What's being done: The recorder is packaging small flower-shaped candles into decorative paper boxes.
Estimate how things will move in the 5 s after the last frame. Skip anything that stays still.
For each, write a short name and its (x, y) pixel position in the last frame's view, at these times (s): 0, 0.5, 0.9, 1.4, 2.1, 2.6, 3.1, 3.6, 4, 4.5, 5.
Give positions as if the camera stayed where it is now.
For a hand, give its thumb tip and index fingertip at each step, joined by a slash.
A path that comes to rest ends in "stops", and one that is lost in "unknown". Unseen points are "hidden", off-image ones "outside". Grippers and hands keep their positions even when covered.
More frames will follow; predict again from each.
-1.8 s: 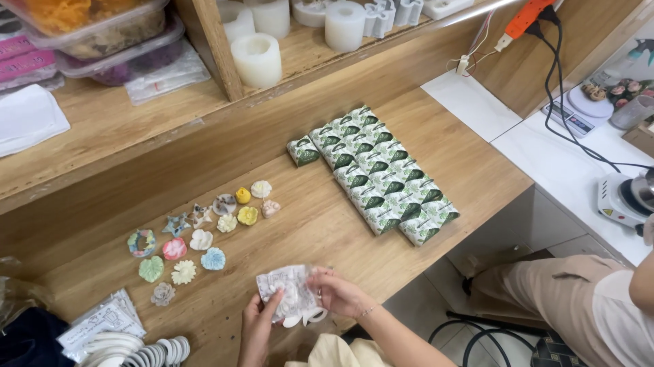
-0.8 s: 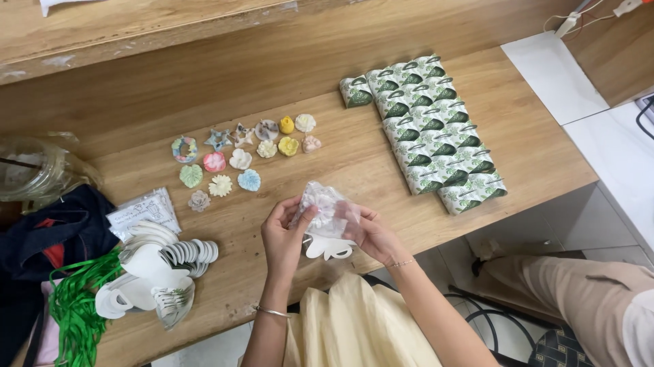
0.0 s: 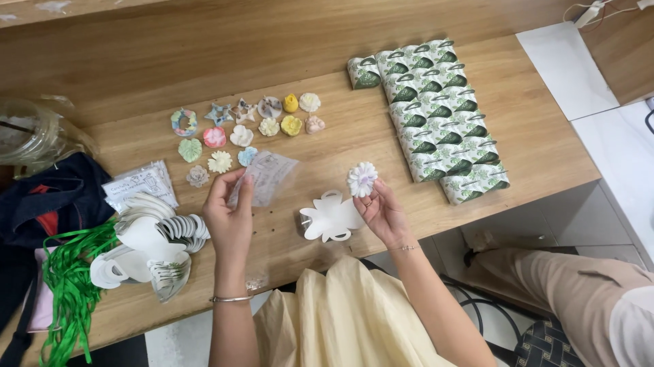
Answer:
white and lilac daisy candle: (362, 179) (349, 180) (343, 185) (344, 184) (344, 190) (329, 189) (337, 197) (364, 174) (360, 181) (360, 189) (347, 191)
small printed plastic bag: (264, 177) (330, 176) (328, 179) (326, 179) (330, 185) (315, 223) (315, 201) (316, 178) (325, 188) (351, 239) (336, 221)
left hand: (250, 178)/(248, 172) (340, 203)/(319, 162) (344, 207)/(325, 168) (339, 203)/(326, 169) (353, 204)/(332, 176) (322, 180)/(312, 193) (329, 194)/(322, 201) (323, 190)/(316, 172) (325, 185)/(321, 179) (348, 205)/(347, 211) (335, 201)/(328, 196)
right hand: (377, 183)/(371, 177) (369, 185)/(360, 169) (361, 190)/(353, 165) (360, 194)/(356, 164) (368, 188)/(350, 176) (348, 195)/(330, 185) (351, 205)/(336, 187) (383, 182)/(353, 177) (377, 190)/(357, 168) (354, 215)/(370, 169) (365, 195)/(355, 180)

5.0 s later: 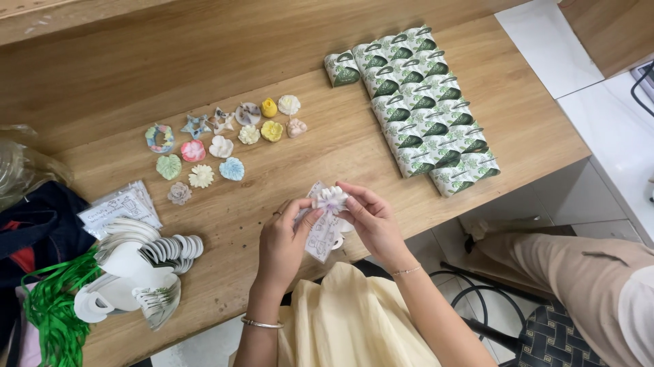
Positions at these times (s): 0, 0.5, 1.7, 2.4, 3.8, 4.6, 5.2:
white and lilac daisy candle: (330, 200) (333, 205) (302, 174) (262, 164) (256, 158) stops
small printed plastic bag: (323, 230) (318, 191) (265, 232) (259, 244) (300, 252) (63, 201) (129, 203)
leaf-print paper gift box: (340, 234) (340, 234) (340, 234) (340, 234) hidden (312, 223) (305, 223)
left hand: (320, 210)/(314, 205) (319, 212)/(314, 199) (268, 238)/(258, 222) (255, 253)/(255, 233) (283, 245)/(281, 222) (50, 219)/(19, 209) (113, 209)/(115, 203)
right hand: (352, 200)/(340, 185) (348, 215)/(342, 194) (311, 177)/(310, 173) (271, 166)/(274, 157) (310, 231)/(305, 220) (339, 200)/(334, 198) (320, 211)/(315, 212)

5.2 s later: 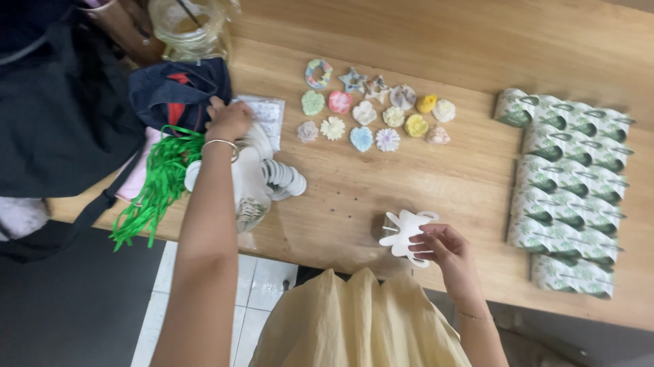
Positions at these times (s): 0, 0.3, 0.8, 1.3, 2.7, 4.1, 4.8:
leaf-print paper gift box: (406, 234) (413, 241) (411, 243) (239, 181) stops
leaf-print paper gift box: (514, 107) (514, 107) (514, 107) (514, 107) (514, 107) (471, 191) (399, 239)
left hand: (246, 117)/(249, 112) (330, 148)/(324, 131) (400, 236)/(408, 226) (212, 183)/(203, 175) (338, 233)/(336, 218) (427, 222)/(424, 216) (393, 235)/(391, 226)
right hand: (431, 234)/(423, 231) (454, 241)/(449, 236) (435, 255)/(435, 243) (433, 236)/(432, 225) (445, 246)/(439, 238) (484, 192)/(483, 190) (409, 244)/(411, 240)

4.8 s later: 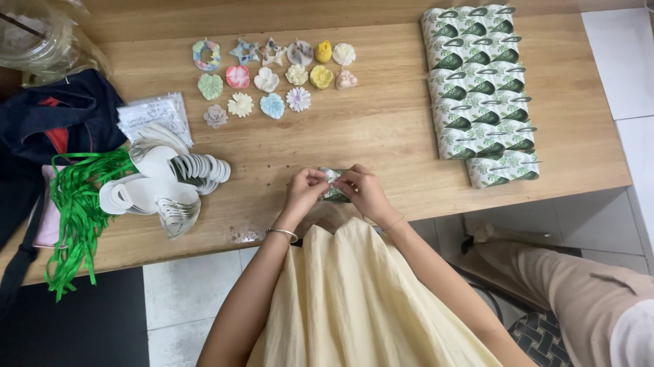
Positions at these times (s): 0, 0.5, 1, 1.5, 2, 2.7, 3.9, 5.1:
leaf-print paper gift box: (331, 185) (336, 189) (339, 187) (335, 189) (333, 186) (329, 189) (322, 189) (373, 211)
round cream candle with yellow flowers: hidden hidden hidden hidden hidden (332, 188) (329, 180) (351, 176)
small printed plastic bag: hidden hidden hidden hidden hidden (334, 188) (332, 179) (359, 179)
left hand: (327, 184)/(324, 177) (333, 183)/(329, 175) (334, 182)/(332, 182) (335, 181)/(331, 180) (338, 195)/(329, 172) (291, 198)/(294, 181) (283, 194)/(283, 176) (352, 175)/(350, 167)
right hand: (338, 185)/(339, 181) (337, 196)/(335, 177) (369, 185)/(370, 182) (343, 183)/(346, 190) (344, 180)/(349, 182) (333, 193)/(345, 167) (337, 186)/(346, 177) (373, 172)/(362, 163)

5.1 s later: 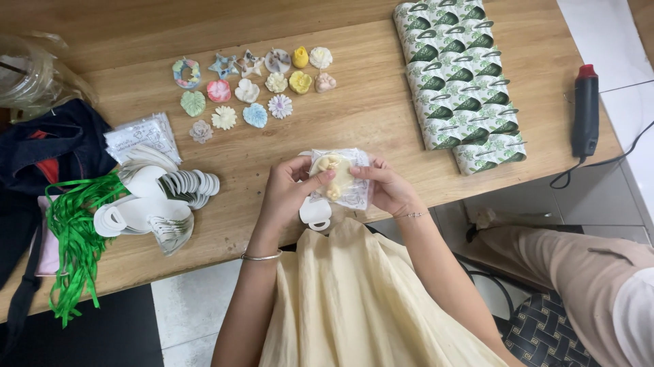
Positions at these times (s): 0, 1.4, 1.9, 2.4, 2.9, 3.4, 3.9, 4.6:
round cream candle with yellow flowers: (333, 175) (331, 175) (366, 148) (365, 141) (345, 156) stops
small printed plastic bag: (341, 177) (346, 176) (289, 166) (301, 127) (337, 127) (334, 126) (327, 169) (346, 125)
left hand: (332, 174)/(330, 167) (324, 170)/(315, 160) (266, 161)/(249, 144) (319, 166)/(284, 131) (354, 185)/(323, 132) (348, 186)/(325, 134) (328, 160)/(317, 154) (354, 185)/(327, 137)
right hand: (355, 170)/(344, 162) (350, 172)/(345, 167) (385, 148)/(372, 142) (385, 155)/(373, 136) (377, 159)/(359, 144) (373, 154)/(356, 132) (373, 157)/(363, 135) (360, 174)/(355, 146)

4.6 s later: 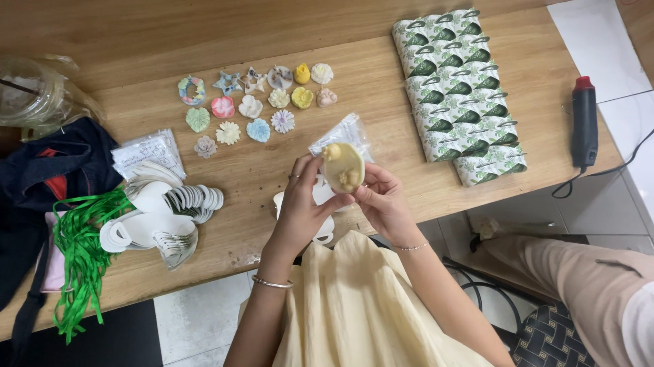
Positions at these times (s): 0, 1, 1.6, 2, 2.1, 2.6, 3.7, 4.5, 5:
round cream candle with yellow flowers: (342, 167) (337, 175) (359, 151) (330, 134) (321, 132) (316, 128) (310, 121) stops
small printed plastic bag: (344, 141) (353, 159) (316, 210) (303, 219) (298, 217) (292, 208) (313, 155) (317, 189) (324, 199)
left hand: (353, 198)/(326, 152) (347, 199)/(336, 160) (306, 220)/(301, 203) (295, 234)/(288, 217) (290, 231)/(283, 215) (285, 223)/(276, 209) (293, 182)/(287, 173) (314, 178)/(281, 150) (323, 195)/(295, 160)
right hand: (359, 187)/(354, 160) (361, 194)/(356, 175) (377, 159)/(373, 155) (344, 135)/(343, 133) (335, 132)/(334, 131) (329, 131)/(327, 128) (327, 180)/(318, 186) (336, 192)/(332, 179) (344, 190)/(343, 166)

